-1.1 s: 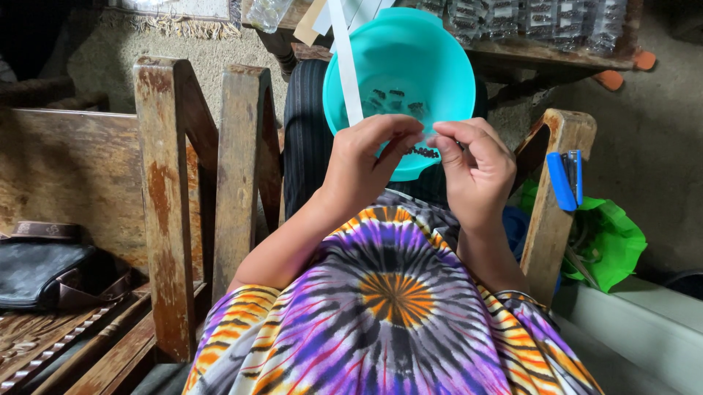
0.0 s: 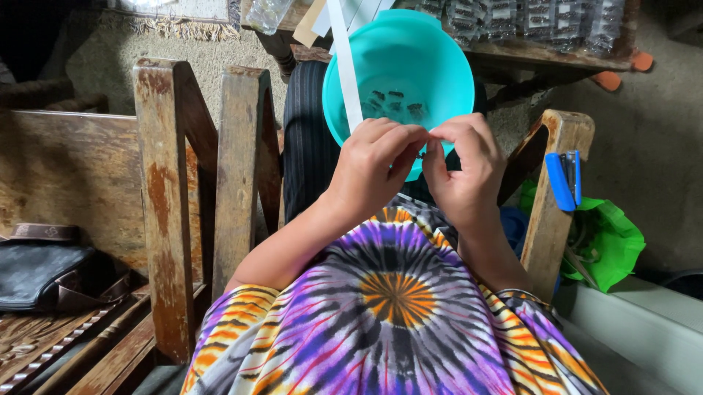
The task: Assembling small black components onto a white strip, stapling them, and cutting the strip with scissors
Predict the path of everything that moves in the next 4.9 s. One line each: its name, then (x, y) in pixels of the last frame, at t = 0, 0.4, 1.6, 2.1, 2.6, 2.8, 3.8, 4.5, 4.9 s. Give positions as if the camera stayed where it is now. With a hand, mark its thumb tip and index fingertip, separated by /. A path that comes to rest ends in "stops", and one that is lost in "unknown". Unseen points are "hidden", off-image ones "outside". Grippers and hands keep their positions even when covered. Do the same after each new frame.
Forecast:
small clear packet of black pieces: (423, 151) (421, 157) (420, 152) (436, 139) (426, 150) (407, 159) (383, 173) stops
long white paper strip: (345, 66) (345, 66) (345, 66) (345, 66) (342, 91) (346, 98) (356, 96) (366, 93) (371, 93)
left hand: (418, 139)/(428, 135) (409, 141)/(417, 142) (412, 139)/(415, 140) (355, 128)/(357, 130) (360, 164)/(338, 149) (362, 169)/(345, 152) (366, 180)/(380, 148) (374, 163)/(384, 146) (382, 166)/(383, 147)
right hand: (433, 134)/(432, 135) (441, 138)/(439, 143) (426, 138)/(426, 145) (455, 131)/(448, 142) (438, 137)/(439, 145) (416, 145)/(417, 149) (387, 159)/(389, 160) (391, 160)/(394, 160) (390, 160)/(395, 162)

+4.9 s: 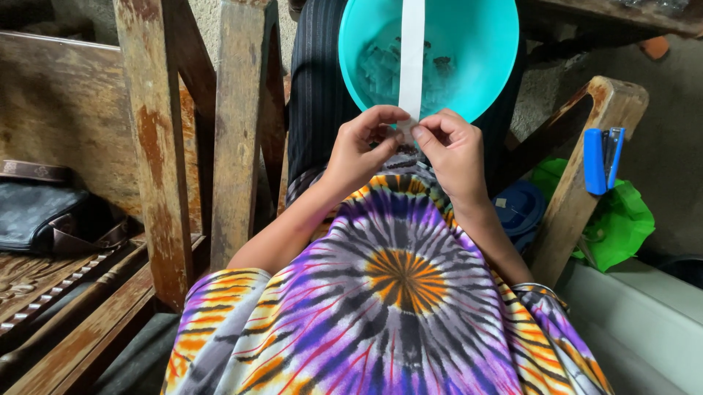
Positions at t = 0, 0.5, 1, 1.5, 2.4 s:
blue stapler: (602, 159) (602, 159) (602, 159) (595, 142) (491, 130)
left hand: (402, 135)/(405, 114) (397, 118)/(401, 113) (402, 128)/(401, 127) (401, 125)/(396, 134) (403, 138)/(404, 134)
right hand: (412, 129)/(417, 132) (411, 126)/(416, 132) (413, 127)/(417, 132) (579, 117)/(606, 107) (489, 145)/(493, 114)

